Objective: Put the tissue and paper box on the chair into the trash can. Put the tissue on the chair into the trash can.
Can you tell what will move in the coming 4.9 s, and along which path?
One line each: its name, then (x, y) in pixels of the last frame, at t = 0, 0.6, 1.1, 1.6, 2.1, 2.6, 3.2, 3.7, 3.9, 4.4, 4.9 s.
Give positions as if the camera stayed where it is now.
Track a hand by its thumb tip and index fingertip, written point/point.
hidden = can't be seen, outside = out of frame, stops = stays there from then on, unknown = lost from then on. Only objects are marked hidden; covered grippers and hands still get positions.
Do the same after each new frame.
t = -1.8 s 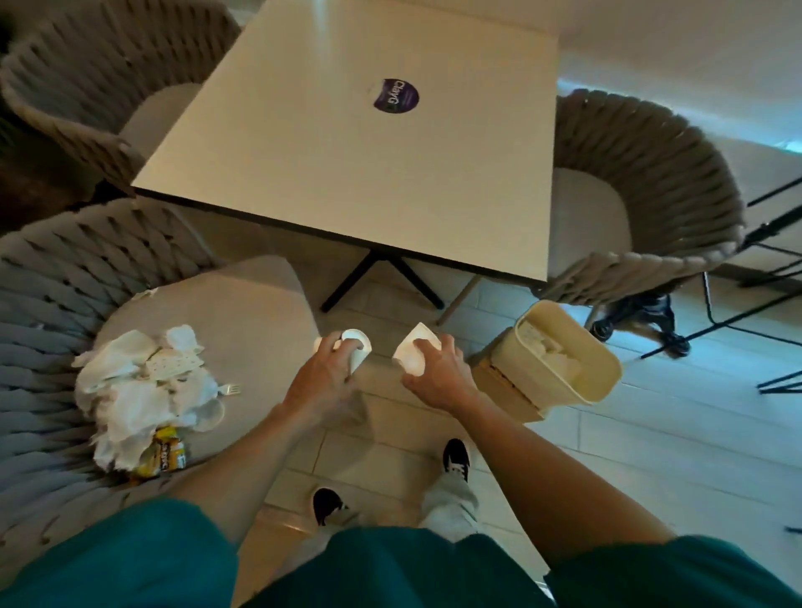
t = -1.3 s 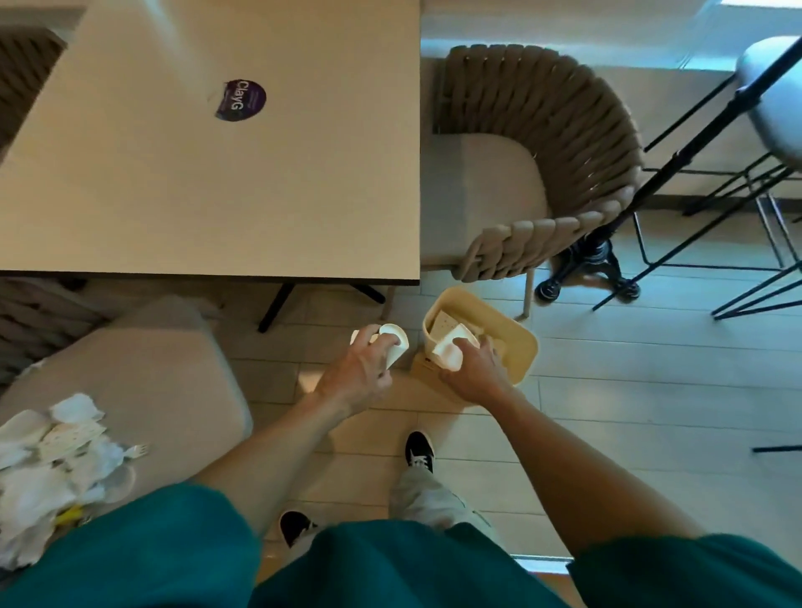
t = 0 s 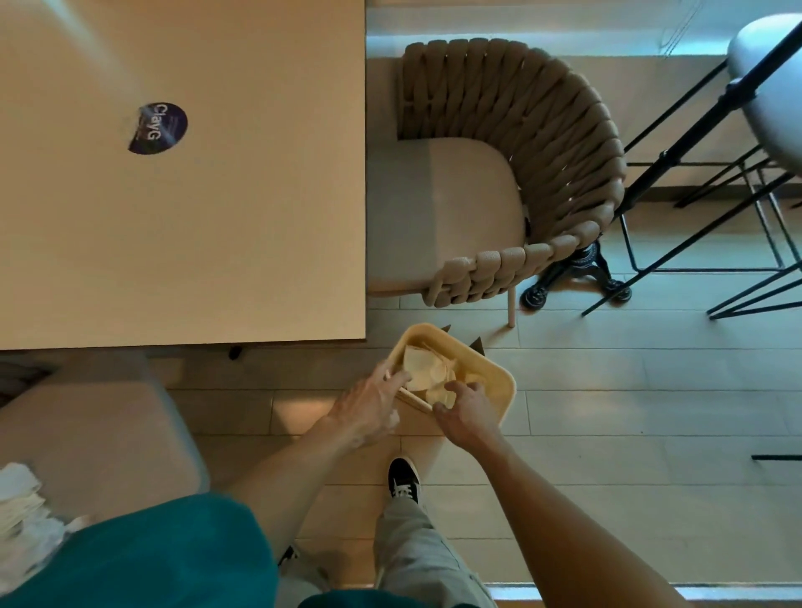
plain white paper box: outside outside outside outside outside outside outside outside outside outside (66, 482)
dotted paper box: (18, 514) (18, 514) (18, 514) (18, 514) (18, 514) (23, 508) (28, 511) (39, 479) (57, 464) (146, 426) (292, 397)
left hand: (394, 408)/(410, 372) (183, 478)/(196, 429) (23, 553)/(29, 501) outside outside outside outside outside outside outside (119, 502)/(121, 434)
right hand: (434, 401)/(446, 384) (238, 464)/(260, 427) (70, 516)/(99, 476) outside outside outside outside outside outside/(13, 458) (43, 503)/(107, 426) (202, 461)/(270, 407)

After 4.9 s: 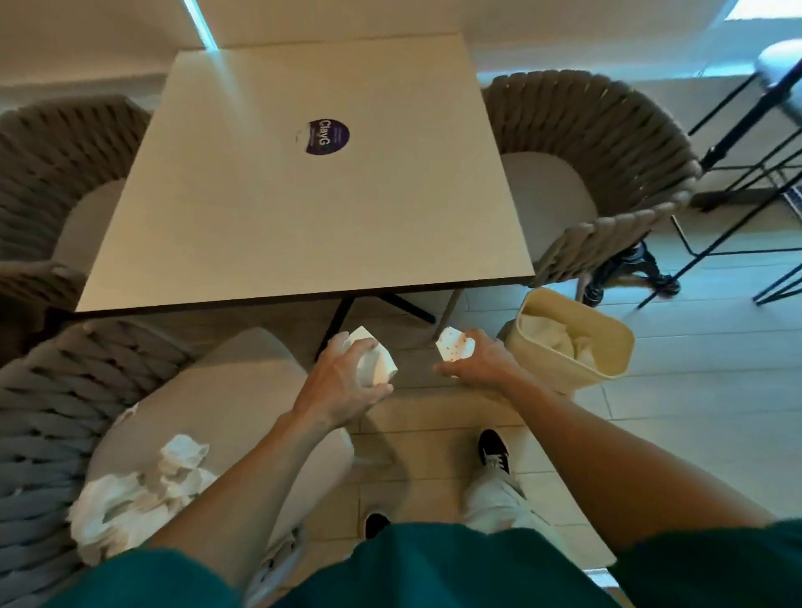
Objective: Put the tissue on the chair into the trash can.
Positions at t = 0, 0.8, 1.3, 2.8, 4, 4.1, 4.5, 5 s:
plain white paper box: (372, 357) (544, 322) (577, 317) (541, 333) stops
dotted paper box: (455, 343) (592, 339) (579, 337) stops
large white tissue: (146, 541) (146, 541) (146, 541) (146, 541) (146, 541) (146, 541) (146, 541) (161, 505)
left hand: (393, 387)/(376, 341) (599, 328)/(575, 294) (636, 319)/(606, 283) (315, 470)/(295, 440) (147, 568)/(136, 528) (150, 567)/(143, 527) (130, 543)/(124, 526) (91, 536)/(90, 523)
right hand: (432, 368)/(465, 333) (610, 325)/(633, 309) (646, 340)/(651, 338) (334, 426)/(336, 401) (198, 527)/(209, 483) (201, 526)/(209, 484) (130, 542)/(155, 508) (158, 497)/(151, 495)

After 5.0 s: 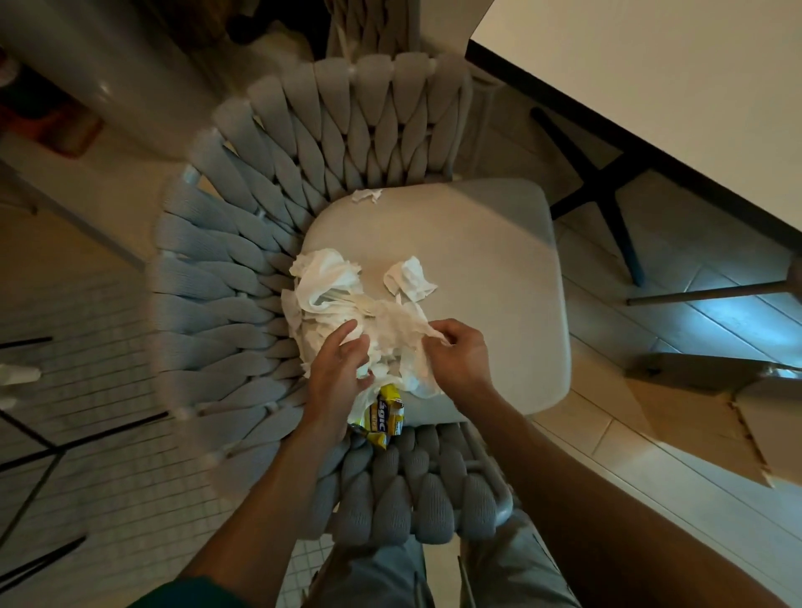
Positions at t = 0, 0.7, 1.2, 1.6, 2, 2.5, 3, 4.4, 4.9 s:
large white tissue: (401, 332) (405, 350) (404, 362) (452, 380) (618, 419) outside outside outside outside
crumpled white tissue: hidden (351, 368) (355, 375) (408, 367) (535, 439) outside outside outside outside
left hand: (364, 336)/(359, 318) (337, 334)/(345, 339) (353, 367)/(369, 368) (417, 386)/(417, 367) (541, 448)/(557, 459) outside outside outside (767, 541)/(731, 469)
right hand: (431, 338)/(422, 329) (425, 363)/(439, 329) (426, 374)/(417, 360) (499, 393)/(491, 375) (680, 454)/(667, 427) outside outside outside outside/(794, 475)

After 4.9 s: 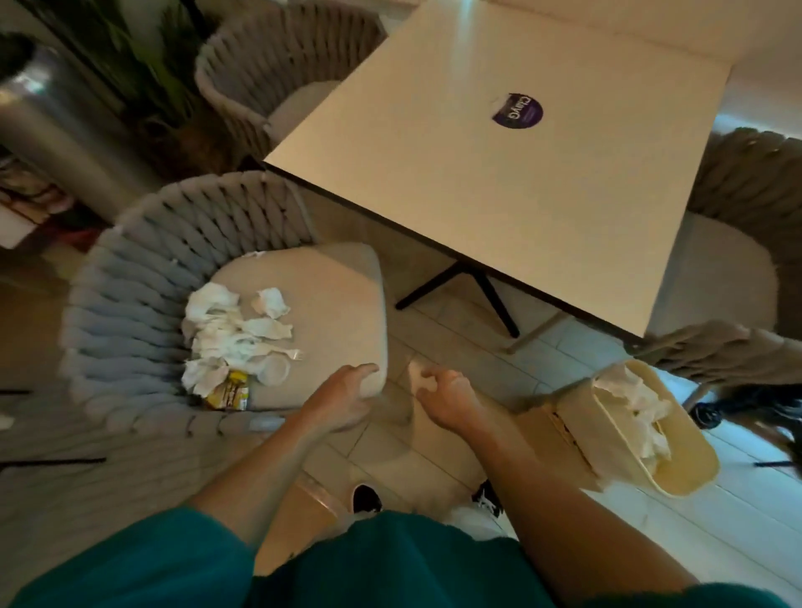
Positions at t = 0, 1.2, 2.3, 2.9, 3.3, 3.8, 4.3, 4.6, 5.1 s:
small white tissue: (267, 328) (267, 328) (278, 327) (395, 336) (558, 411) (722, 473) (695, 451) stops
twisted white tissue: (238, 349) (238, 349) (219, 333) (326, 331) (462, 375) (652, 423) (681, 425) (682, 430) (658, 425)
left hand: (380, 399)/(376, 365) (205, 352)/(207, 336) (207, 325)/(206, 325) (310, 332)/(309, 328) (453, 367)/(455, 358) (662, 411)/(659, 402) (704, 421)/(700, 402) (698, 433)/(700, 409) (569, 387)/(572, 366)
right hand: (425, 391)/(425, 374) (260, 352)/(268, 339) (274, 328)/(272, 320) (397, 336)/(387, 330) (560, 421)/(556, 406) (726, 470)/(726, 479) (703, 459)/(718, 466) (702, 476)/(711, 477) (597, 421)/(605, 416)

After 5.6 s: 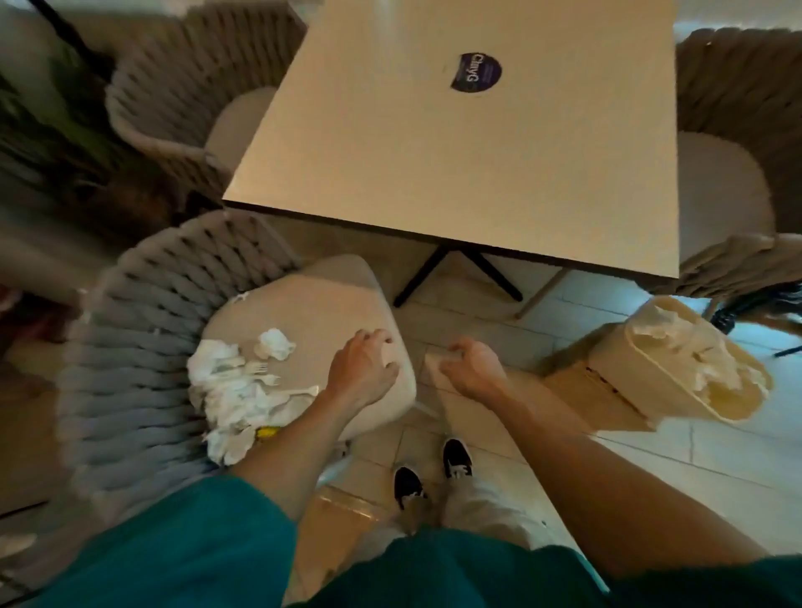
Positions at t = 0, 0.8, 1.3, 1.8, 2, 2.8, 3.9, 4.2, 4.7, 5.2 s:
folded white tissue wad: (273, 345) (273, 345) (267, 357) (290, 362) (327, 363) (566, 356) (701, 363) stops
long crumpled white tissue: (214, 360) (214, 360) (216, 357) (220, 361) (234, 362) (483, 347) (681, 326) (680, 327) (666, 333) (666, 333)
left hand: (398, 360)/(392, 338) (193, 364)/(188, 356) (203, 364)/(203, 359) (200, 356)/(201, 363) (216, 356)/(215, 365) (476, 330)/(469, 335) (699, 371)/(690, 334) (697, 375)/(695, 345) (637, 366)/(630, 327) (464, 371)/(451, 336)
right hand: (442, 361)/(449, 346) (264, 355)/(275, 337) (274, 346)/(273, 345) (303, 350)/(291, 354) (342, 355)/(331, 363) (578, 351)/(568, 372) (698, 368)/(693, 365) (711, 371)/(712, 366) (663, 374)/(669, 362) (494, 366)/(501, 352)

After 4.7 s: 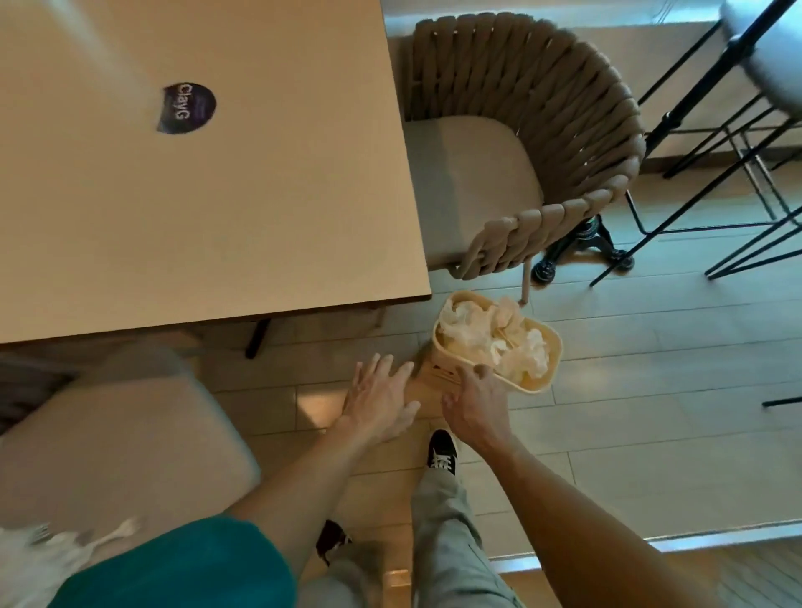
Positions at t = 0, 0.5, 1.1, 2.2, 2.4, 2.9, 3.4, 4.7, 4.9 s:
thin white tissue piece: hidden hidden hidden (5, 560) (38, 532) (48, 546) (140, 507) (527, 335) (529, 334)
white tissue scrap: hidden hidden hidden outside (9, 604) outside (76, 551) (496, 325) (493, 327)
left hand: (420, 397)/(411, 353) (234, 481)/(219, 438) outside outside outside/(2, 588) outside (59, 605)/(76, 576) (494, 355)/(487, 328) (495, 358)/(489, 331)
right hand: (449, 392)/(457, 373) (266, 462)/(282, 435) (64, 553)/(78, 515) (17, 559)/(28, 556) (49, 534)/(54, 537) (64, 548)/(66, 545) (173, 500)/(157, 514) (517, 355)/(519, 348) (507, 363)/(504, 348)

